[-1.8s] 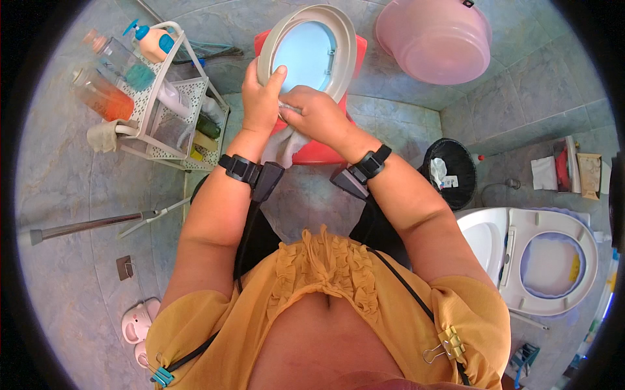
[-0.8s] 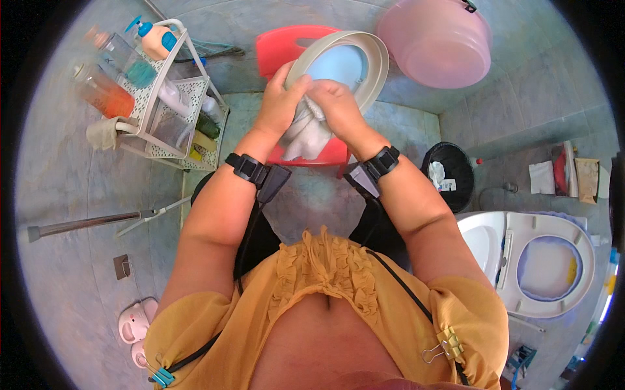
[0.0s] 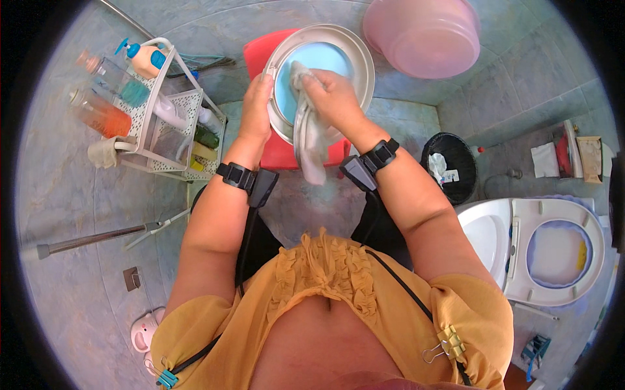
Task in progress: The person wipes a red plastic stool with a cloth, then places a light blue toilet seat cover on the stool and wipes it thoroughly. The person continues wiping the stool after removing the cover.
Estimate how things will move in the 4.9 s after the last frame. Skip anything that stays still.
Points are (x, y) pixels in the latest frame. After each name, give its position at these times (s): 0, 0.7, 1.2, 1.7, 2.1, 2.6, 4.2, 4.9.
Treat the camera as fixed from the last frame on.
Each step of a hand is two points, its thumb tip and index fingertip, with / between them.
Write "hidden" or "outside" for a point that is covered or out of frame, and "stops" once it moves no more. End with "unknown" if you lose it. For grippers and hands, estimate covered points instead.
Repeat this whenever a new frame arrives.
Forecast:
round gray and light blue bin lid: (318, 82) (329, 98) (328, 100) (323, 99) (324, 104) (324, 103) (315, 95) (307, 87)
light gray cleaning cloth: (309, 122) (313, 119) (317, 115) (333, 103) (325, 109) (321, 109) (313, 117) (319, 120)
left hand: (266, 75)/(279, 71) (288, 86)/(296, 79) (293, 86)/(298, 79) (285, 83)/(293, 77) (291, 88)/(297, 84) (299, 89)/(299, 82) (277, 82)/(284, 76) (269, 82)/(274, 73)
right hand: (303, 79)/(299, 78) (300, 83)/(299, 78) (316, 80)/(307, 68) (346, 64)/(349, 54) (327, 68)/(324, 59) (320, 67)/(322, 60) (304, 109)/(296, 102) (328, 110)/(328, 108)

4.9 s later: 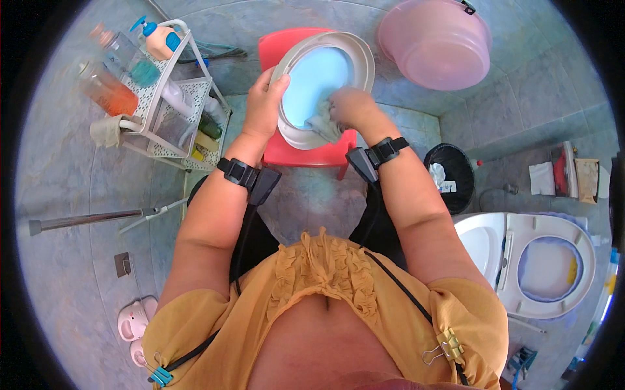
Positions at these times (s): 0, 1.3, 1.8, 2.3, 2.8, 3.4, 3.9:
round gray and light blue bin lid: (321, 86) (313, 83) (324, 84) (315, 81) (335, 98) (319, 86) (331, 102)
light gray cleaning cloth: (327, 120) (318, 117) (330, 104) (314, 113) (333, 105) (322, 113) (323, 112)
left hand: (285, 76)/(290, 68) (266, 69)/(280, 66) (273, 67)/(288, 66) (263, 69)/(278, 64) (291, 73)/(304, 75) (271, 68)/(285, 67) (303, 79)/(308, 76)
right hand: (337, 111)/(337, 109) (325, 98)/(322, 93) (334, 73)/(337, 65) (314, 99)/(311, 91) (335, 72)/(339, 64) (321, 94)/(322, 88) (321, 82)/(326, 73)

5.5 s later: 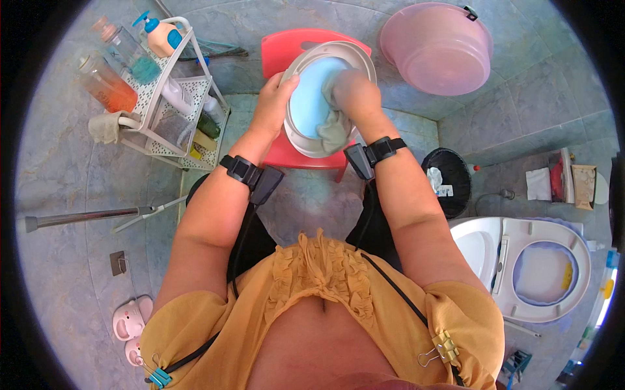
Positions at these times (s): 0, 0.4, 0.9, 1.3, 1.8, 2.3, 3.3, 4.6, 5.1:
round gray and light blue bin lid: (327, 97) (324, 96) (326, 96) (327, 96) (326, 94) (319, 82) (317, 63) (300, 74) (289, 50)
light gray cleaning cloth: (333, 119) (322, 120) (323, 115) (323, 115) (316, 115) (308, 117) (335, 116) (304, 114) (321, 129)
left hand: (295, 76)/(301, 74) (294, 77)/(298, 74) (295, 76)/(298, 72) (295, 75)/(299, 73) (293, 74)/(298, 71) (281, 68)/(289, 67) (243, 63)/(266, 60) (267, 72)/(276, 63) (219, 57)/(229, 47)
right hand: (337, 86)/(340, 83) (317, 103)/(320, 95) (319, 93)/(323, 86) (317, 92)/(323, 85) (307, 99)/(310, 92) (302, 85)/(295, 99) (353, 69)/(333, 67) (298, 93)/(294, 92) (336, 77)/(303, 85)

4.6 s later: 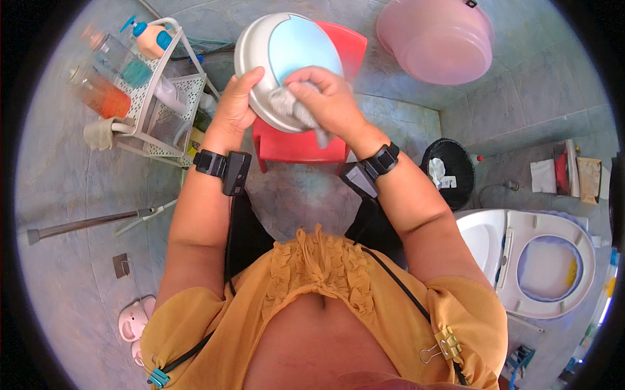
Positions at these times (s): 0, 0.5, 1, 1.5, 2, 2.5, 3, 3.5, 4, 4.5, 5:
round gray and light blue bin lid: (290, 68) (277, 44) (411, 81) (441, 59) (483, 151) (464, 175) (457, 174) (450, 162) stops
light gray cleaning cloth: (298, 109) (317, 124) (358, 131) (387, 143) hidden hidden hidden (341, 158) (315, 131) (312, 130) (291, 124)
left hand: (258, 67)/(268, 58) (208, 55)/(219, 44) (276, 58)/(299, 75) (331, 34)/(350, 39) (458, 120)/(451, 97) (448, 157)/(437, 150) (441, 162)/(424, 148) (379, 77)/(371, 79) (271, 74)/(268, 76) (258, 76)/(260, 79) (256, 65)/(258, 67)
right hand: (290, 88)/(286, 87) (330, 70)/(297, 79) (374, 84)/(368, 70) (394, 103)/(399, 85) (325, 150)/(321, 146) (331, 142)/(322, 141) (331, 153)/(321, 151) (331, 149)/(324, 133) (315, 120)/(322, 107) (304, 127)/(308, 107) (276, 119)/(274, 100)

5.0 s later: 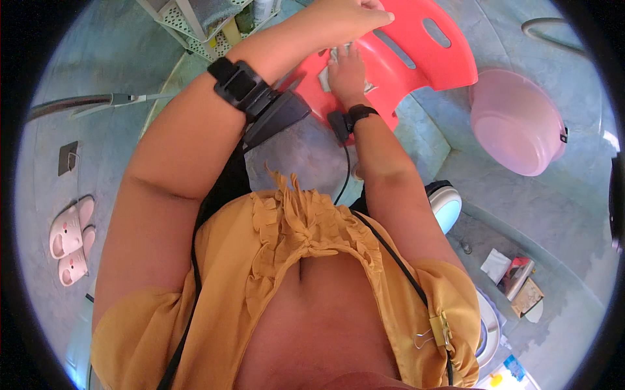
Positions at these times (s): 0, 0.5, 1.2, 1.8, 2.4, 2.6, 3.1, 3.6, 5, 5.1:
light gray cleaning cloth: (338, 76) (348, 114) (366, 62) (330, 116) (376, 83) (360, 59) (327, 112) (375, 100) (383, 101) (382, 99)
left hand: (388, 16)/(379, 15) (388, 23)/(376, 25) (380, 15)/(367, 19) (383, 24)/(369, 28) (375, 15)/(361, 22) (381, 15)/(363, 19) (384, 22)/(366, 29) (379, 16)/(363, 22) (408, 101)/(409, 59) (405, 98)/(409, 60)
right hand: (327, 61)/(339, 42) (339, 111)/(348, 90) (356, 57)/(378, 51) (316, 107)/(322, 83) (370, 73)/(392, 70) (348, 55)/(370, 47) (313, 99)/(321, 73) (366, 93)/(383, 80) (440, 94)/(396, 62) (439, 93)/(396, 61)

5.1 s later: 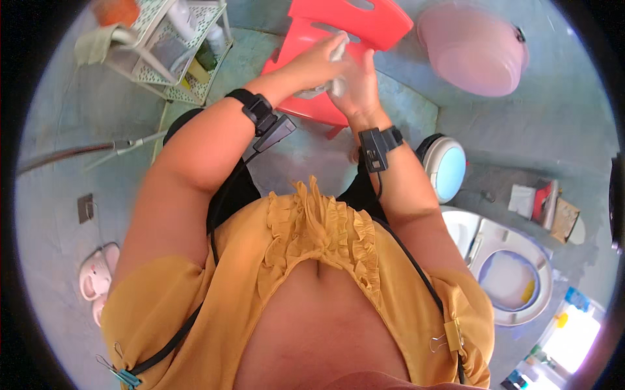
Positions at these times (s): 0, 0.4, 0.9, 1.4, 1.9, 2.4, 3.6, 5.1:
light gray cleaning cloth: (333, 75) (285, 81) (289, 67) (330, 75) (284, 87) (282, 60) (278, 89) (294, 90)
left hand: (349, 65)/(342, 34) (294, 89)/(289, 62) (302, 65)/(298, 45) (341, 79)/(347, 64) (291, 95)/(296, 82) (294, 61)/(294, 45) (281, 96)/(288, 77) (294, 98)/(303, 82)
right hand: (374, 46)/(330, 39) (420, 46)/(389, 30) (443, 60)/(413, 41) (440, 58)/(411, 39) (430, 49)/(405, 33) (441, 55)/(419, 38) (430, 47)/(408, 32) (433, 48)/(410, 31)

